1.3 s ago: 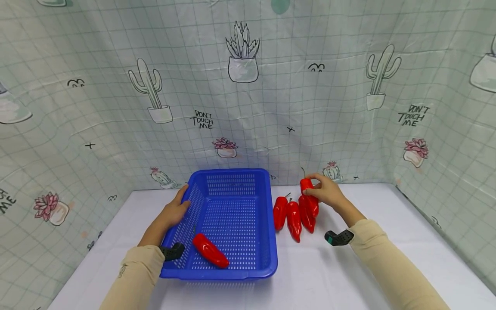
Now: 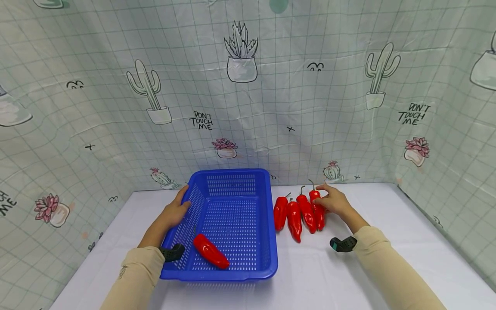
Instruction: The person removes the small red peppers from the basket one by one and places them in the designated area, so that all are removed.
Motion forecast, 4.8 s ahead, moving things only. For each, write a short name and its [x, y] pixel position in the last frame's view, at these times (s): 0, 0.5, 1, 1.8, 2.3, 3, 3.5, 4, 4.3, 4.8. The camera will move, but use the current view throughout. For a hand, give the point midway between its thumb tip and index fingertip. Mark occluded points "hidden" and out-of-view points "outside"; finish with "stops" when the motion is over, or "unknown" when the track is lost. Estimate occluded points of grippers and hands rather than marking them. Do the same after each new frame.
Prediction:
right hand: [316, 195] [318, 197] [321, 194] [278, 158] [262, 159] [238, 166] [207, 183] [195, 209] [198, 229] [199, 241]

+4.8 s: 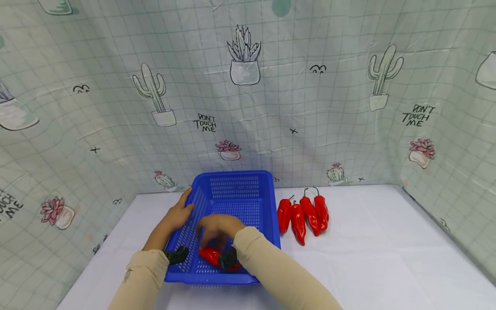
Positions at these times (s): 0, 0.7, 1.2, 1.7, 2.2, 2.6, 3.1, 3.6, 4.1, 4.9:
red pepper: [216, 258] [220, 269] [217, 268] [217, 253] [209, 233] [211, 215] [220, 197] [228, 189] [246, 182] [278, 182]
right hand: [203, 243] [217, 264] [214, 266] [207, 245] [202, 223] [208, 201] [216, 183] [221, 175] [240, 168] [272, 169]

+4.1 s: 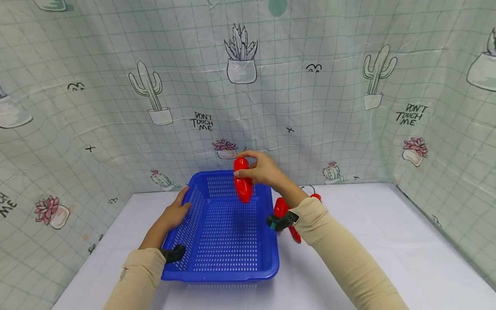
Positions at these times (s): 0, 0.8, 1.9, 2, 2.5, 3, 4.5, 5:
red pepper: [243, 180] [275, 181] [307, 188] [309, 190] [317, 193] [325, 194] [331, 208] [332, 209]
right hand: [237, 166] [268, 167] [302, 175] [304, 176] [314, 178] [322, 182] [333, 198] [336, 198]

